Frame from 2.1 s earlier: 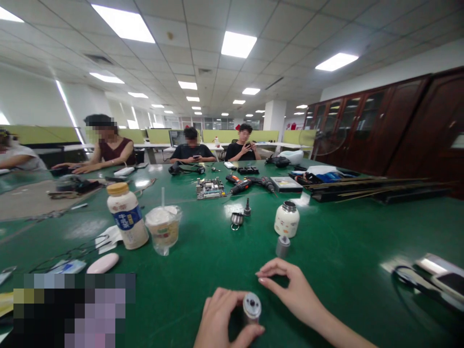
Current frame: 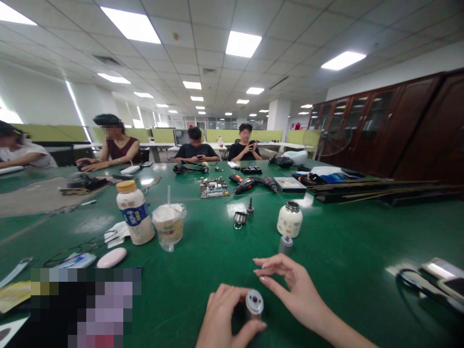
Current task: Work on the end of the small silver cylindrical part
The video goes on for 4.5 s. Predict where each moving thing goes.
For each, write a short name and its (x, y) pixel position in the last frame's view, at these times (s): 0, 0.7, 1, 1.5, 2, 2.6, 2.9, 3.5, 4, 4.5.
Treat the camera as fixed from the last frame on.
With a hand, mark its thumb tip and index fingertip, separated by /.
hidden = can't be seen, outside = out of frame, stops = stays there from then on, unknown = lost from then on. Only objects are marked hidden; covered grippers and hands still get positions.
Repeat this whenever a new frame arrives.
left hand: (260, 324)/(257, 302) (260, 322)/(257, 301) (260, 323)/(256, 303) (260, 323)/(256, 303) (260, 322)/(257, 301) (261, 322)/(257, 302) (260, 324)/(256, 302) (259, 328)/(256, 296) (254, 300)/(258, 297) (237, 287)/(241, 281)
right hand: (260, 276)/(261, 271) (257, 299)/(254, 288) (264, 267)/(266, 259) (263, 272)/(263, 263) (255, 294)/(252, 288) (264, 271)/(264, 260) (264, 274)/(262, 266) (262, 279)/(261, 275) (254, 319)/(250, 299) (253, 322)/(252, 303)

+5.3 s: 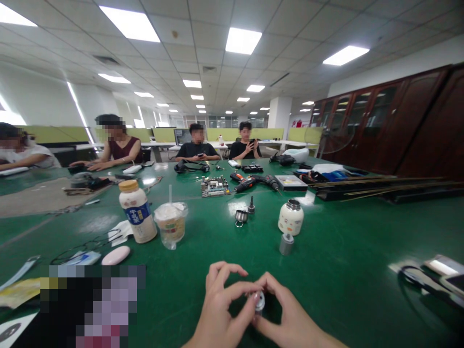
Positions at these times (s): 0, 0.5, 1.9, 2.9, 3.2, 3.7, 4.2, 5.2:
left hand: (252, 294)/(262, 289) (255, 296)/(258, 270) (256, 296)/(254, 275) (249, 283)/(246, 256) (234, 278)/(233, 260) (252, 288)/(247, 270) (254, 299)/(253, 270) (256, 292)/(249, 264)

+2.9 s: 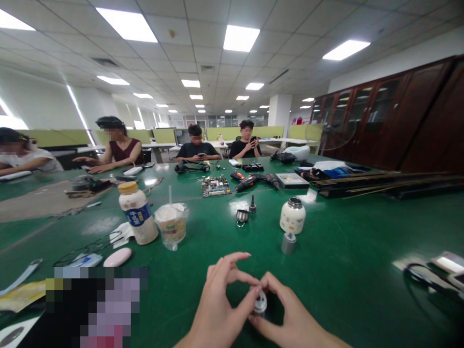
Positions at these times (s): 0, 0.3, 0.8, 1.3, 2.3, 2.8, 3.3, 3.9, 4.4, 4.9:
left hand: (252, 284)/(247, 256) (236, 279)/(235, 260) (254, 288)/(249, 271) (257, 300)/(255, 270) (259, 293)/(252, 264) (255, 296)/(254, 261) (237, 280)/(234, 259) (256, 295)/(254, 265) (255, 295)/(252, 260) (237, 284)/(234, 267)

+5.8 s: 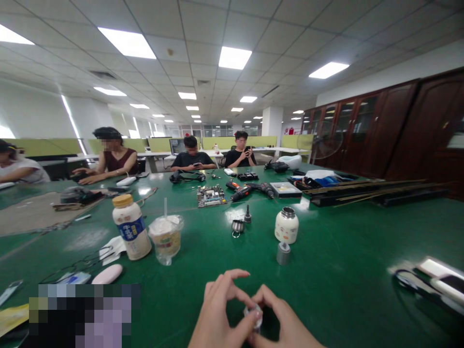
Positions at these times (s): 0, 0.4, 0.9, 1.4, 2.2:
left hand: (250, 311)/(249, 276) (229, 288)/(227, 274) (249, 298)/(242, 275) (250, 333)/(244, 282) (255, 336)/(259, 309)
right hand: (251, 335)/(255, 319) (253, 340)/(251, 315) (252, 337)/(254, 317) (269, 341)/(248, 299) (253, 304)/(255, 298)

